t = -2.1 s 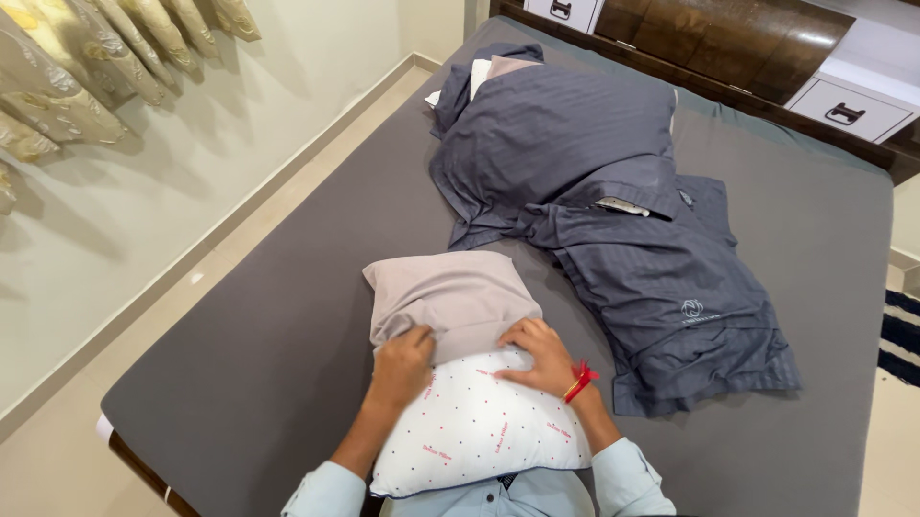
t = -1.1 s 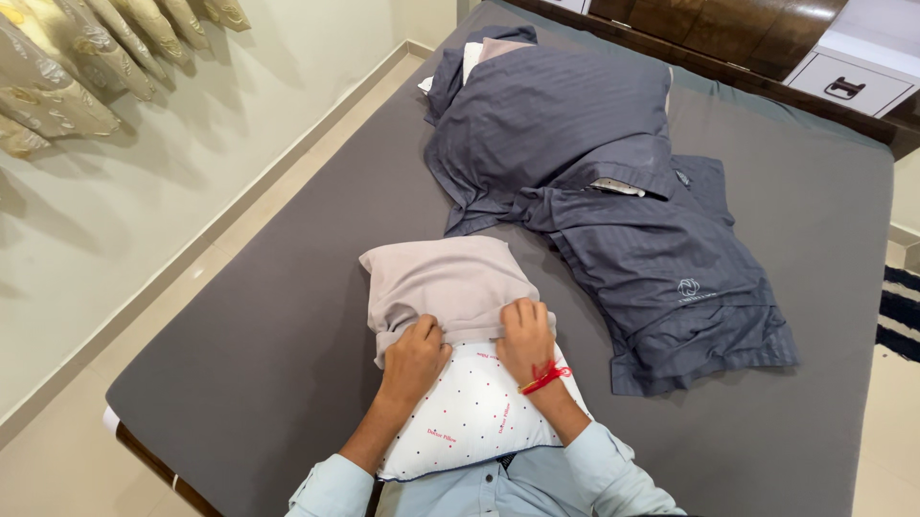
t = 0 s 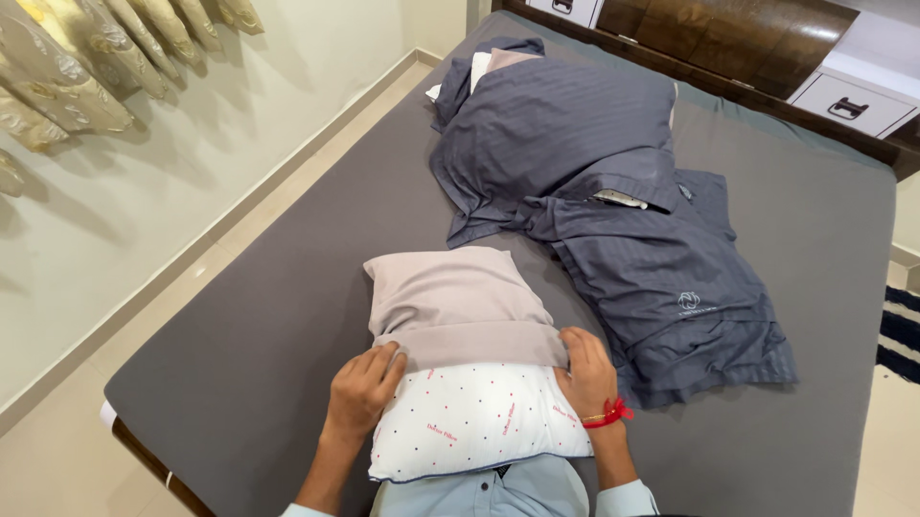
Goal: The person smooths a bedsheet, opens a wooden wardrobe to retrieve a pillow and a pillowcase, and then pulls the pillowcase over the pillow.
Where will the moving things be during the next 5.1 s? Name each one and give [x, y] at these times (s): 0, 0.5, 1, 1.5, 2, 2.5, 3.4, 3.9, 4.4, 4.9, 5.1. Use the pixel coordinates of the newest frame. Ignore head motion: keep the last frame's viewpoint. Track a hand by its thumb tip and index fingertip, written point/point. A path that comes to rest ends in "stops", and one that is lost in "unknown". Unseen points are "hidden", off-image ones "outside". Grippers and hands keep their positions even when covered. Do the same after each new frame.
white polka-dot pillow: [474, 411] [487, 444] [486, 446] [478, 449] [488, 440] [481, 445] [477, 401] [470, 406] [451, 417] [524, 408] [534, 405]
pale pink pillowcase: [460, 309] [463, 330] [465, 329] [459, 330] [469, 328] [463, 334] [461, 303] [466, 300] [472, 302] [466, 315] [463, 315]
left hand: [392, 365]/[397, 351] [412, 399]/[414, 388] [428, 332]/[424, 331] [406, 338]/[403, 348] [408, 346]/[395, 359] [411, 341]/[398, 323] [411, 322]/[404, 314] [400, 318]/[388, 311] [422, 305]/[412, 318] [414, 300]/[400, 311] [409, 301]/[399, 311]
right hand: [561, 365]/[562, 335] [515, 381]/[501, 354] [512, 355]/[514, 356] [482, 334]/[489, 331] [529, 330]/[532, 327] [525, 331]/[536, 330] [506, 317]/[509, 301] [442, 342]/[447, 326] [409, 362]/[413, 352] [388, 430]/[395, 432] [402, 436]/[402, 431]

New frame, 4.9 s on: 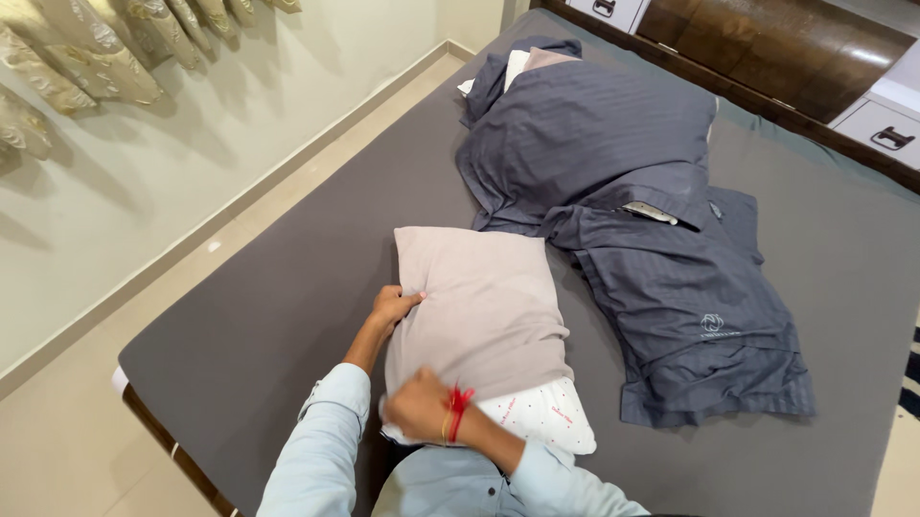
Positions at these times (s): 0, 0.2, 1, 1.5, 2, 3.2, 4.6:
white polka-dot pillow: [529, 414] [540, 411] [555, 430] [566, 430] [549, 400] [540, 404] hidden
pale pink pillowcase: [477, 316] [475, 315] [494, 337] [498, 324] [484, 306] [514, 311] [506, 328]
left hand: [425, 297]/[410, 307] [420, 297]/[409, 307] [528, 307]/[520, 284] [567, 323]/[587, 321] [553, 292]/[560, 291] [577, 350]/[568, 357] [490, 363]/[483, 358]
right hand: [394, 425]/[401, 427] [409, 432]/[410, 427] [566, 362]/[570, 356] [585, 369]/[587, 363] [617, 390]/[619, 390] [595, 363]/[604, 354] [601, 349]/[602, 344]

